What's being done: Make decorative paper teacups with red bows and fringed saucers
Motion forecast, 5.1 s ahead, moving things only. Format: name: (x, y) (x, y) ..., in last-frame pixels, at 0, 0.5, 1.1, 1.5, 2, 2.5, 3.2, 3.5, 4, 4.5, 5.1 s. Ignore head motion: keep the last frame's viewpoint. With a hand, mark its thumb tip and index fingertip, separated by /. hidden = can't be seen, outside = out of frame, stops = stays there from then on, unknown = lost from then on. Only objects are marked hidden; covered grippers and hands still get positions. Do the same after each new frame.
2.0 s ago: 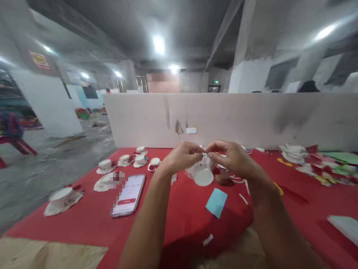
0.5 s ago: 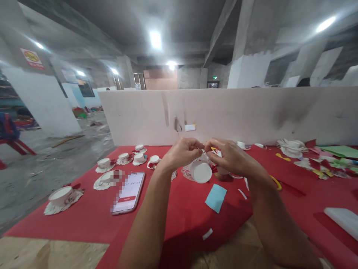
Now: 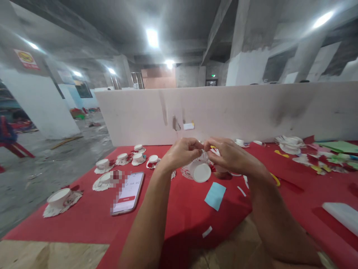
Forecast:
white fringed paper cup with red bow: (199, 170) (200, 170) (199, 168) (201, 167) (201, 166) (201, 165) (200, 160) (197, 158) (199, 158) (209, 129) (204, 152)
left hand: (200, 153)/(203, 153) (202, 153)/(202, 155) (201, 153)/(199, 153) (200, 151)/(201, 152) (201, 151)/(201, 153) (202, 151)/(201, 152) (199, 145)/(199, 147) (199, 145)/(194, 151) (199, 143)/(198, 147) (191, 130)/(195, 131) (198, 148)/(197, 151)
right hand: (213, 153)/(208, 153) (214, 153)/(209, 155) (207, 150)/(202, 148) (206, 150)/(203, 144) (206, 151)/(202, 144) (210, 146)/(205, 148) (207, 146)/(207, 149) (206, 143)/(203, 146) (205, 145)/(205, 151) (222, 123)/(217, 124) (215, 132)/(206, 136)

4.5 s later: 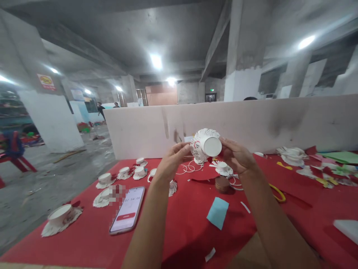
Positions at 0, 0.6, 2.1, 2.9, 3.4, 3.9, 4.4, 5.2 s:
white fringed paper cup with red bow: (207, 144) (204, 166) (204, 163) (201, 174) (200, 164) (200, 161) (197, 150) (199, 156)
left hand: (190, 146)/(194, 145) (197, 162)/(196, 165) (200, 156)/(200, 147) (202, 160)/(198, 164) (200, 152)/(200, 155) (197, 149)/(194, 144) (199, 154)/(191, 139) (198, 156)/(191, 140)
right hand: (219, 138)/(214, 139) (212, 147)/(205, 150) (209, 152)/(207, 157) (203, 159)/(202, 163) (204, 151)/(203, 155) (205, 150)/(204, 154) (208, 143)/(204, 145) (209, 145)/(203, 148)

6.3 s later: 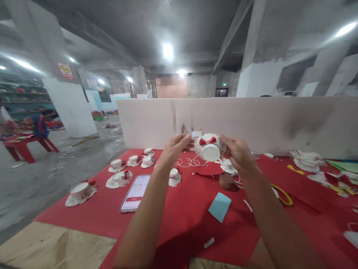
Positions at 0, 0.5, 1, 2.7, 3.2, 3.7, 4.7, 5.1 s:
white fringed paper cup with red bow: (210, 148) (196, 156) (192, 165) (162, 154) stops
small red paper sheet: (207, 171) (207, 171) (207, 171) (207, 171) (207, 171) (207, 171) (203, 170) (219, 151)
brown cardboard piece: (261, 256) hidden hidden (267, 240) (273, 266) outside outside outside
large red paper sheet: hidden hidden hidden (146, 248) (146, 248) (146, 248) (169, 251) (178, 257)
left hand: (191, 135)/(193, 138) (195, 167)/(192, 155) (196, 174)/(190, 158) unknown
right hand: (221, 135)/(218, 138) (200, 148)/(200, 152) (193, 155)/(194, 157) (284, 265)/(279, 258) outside/(257, 259) outside/(262, 250) (209, 176)/(210, 171) (229, 153)/(229, 153)

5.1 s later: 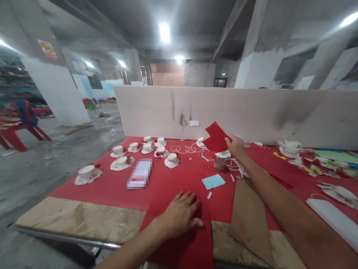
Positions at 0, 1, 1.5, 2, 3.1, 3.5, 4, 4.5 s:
light blue paper card: (213, 182) (213, 182) (213, 182) (213, 182) (213, 182) (213, 182) (216, 178) (219, 174)
scissors with red and yellow handles: (262, 172) (265, 173) (278, 174) (305, 266) (251, 263) (268, 268) (253, 201) (267, 240)
small red paper sheet: (216, 138) (201, 176) (196, 179) (203, 181) (206, 178) (199, 182) (190, 189) (190, 189)
large red paper sheet: (179, 220) (185, 236) stops
left hand: (205, 230)/(203, 205) (191, 172)/(190, 169) (189, 172)/(189, 170) (191, 172)/(192, 166) (195, 176)/(197, 169) (189, 173)/(192, 169) (227, 184)/(226, 184) (227, 172)/(224, 169)
right hand: (224, 140)/(224, 141) (259, 175)/(259, 174) (291, 169)/(293, 182) outside/(286, 263) outside/(232, 249) outside/(249, 255) (247, 214)/(234, 194) (266, 247)/(251, 219)

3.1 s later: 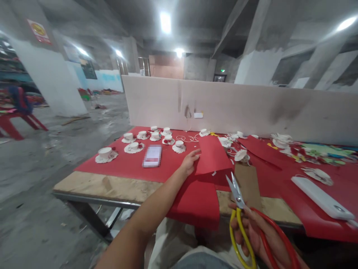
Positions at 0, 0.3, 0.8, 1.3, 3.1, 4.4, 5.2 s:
light blue paper card: (218, 164) (218, 164) (219, 160) (220, 157) (200, 168) (187, 143) (198, 168)
scissors with red and yellow handles: (244, 214) (256, 215) (249, 171) (260, 197) (247, 180) hidden (206, 168)
small red paper sheet: (211, 155) (205, 160) (201, 162) (201, 162) (201, 162) (201, 162) hidden
left hand: (200, 157)/(201, 152) (194, 155)/(196, 153) (227, 163)/(226, 163) (226, 155)/(224, 152) (197, 162)/(195, 161) (183, 144)/(180, 146) (192, 153)/(190, 156)
right hand: (241, 208)/(232, 202) (254, 213)/(244, 204) (245, 170)/(235, 163) (256, 193)/(246, 183) (240, 184)/(237, 181) unknown

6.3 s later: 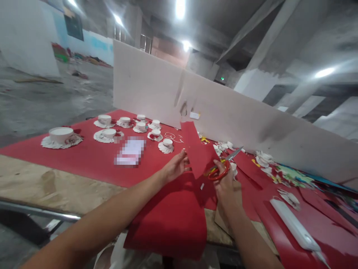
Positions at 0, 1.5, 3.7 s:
light blue paper card: hidden (185, 175) (191, 218)
scissors with red and yellow handles: (222, 165) (213, 163) (232, 226)
small red paper sheet: (199, 149) (190, 198) (210, 196)
left hand: (184, 150)/(194, 155) (196, 170)/(193, 172) (191, 206)/(186, 211)
right hand: (216, 160)/(220, 159) (205, 172)/(206, 161) (217, 221)/(223, 205)

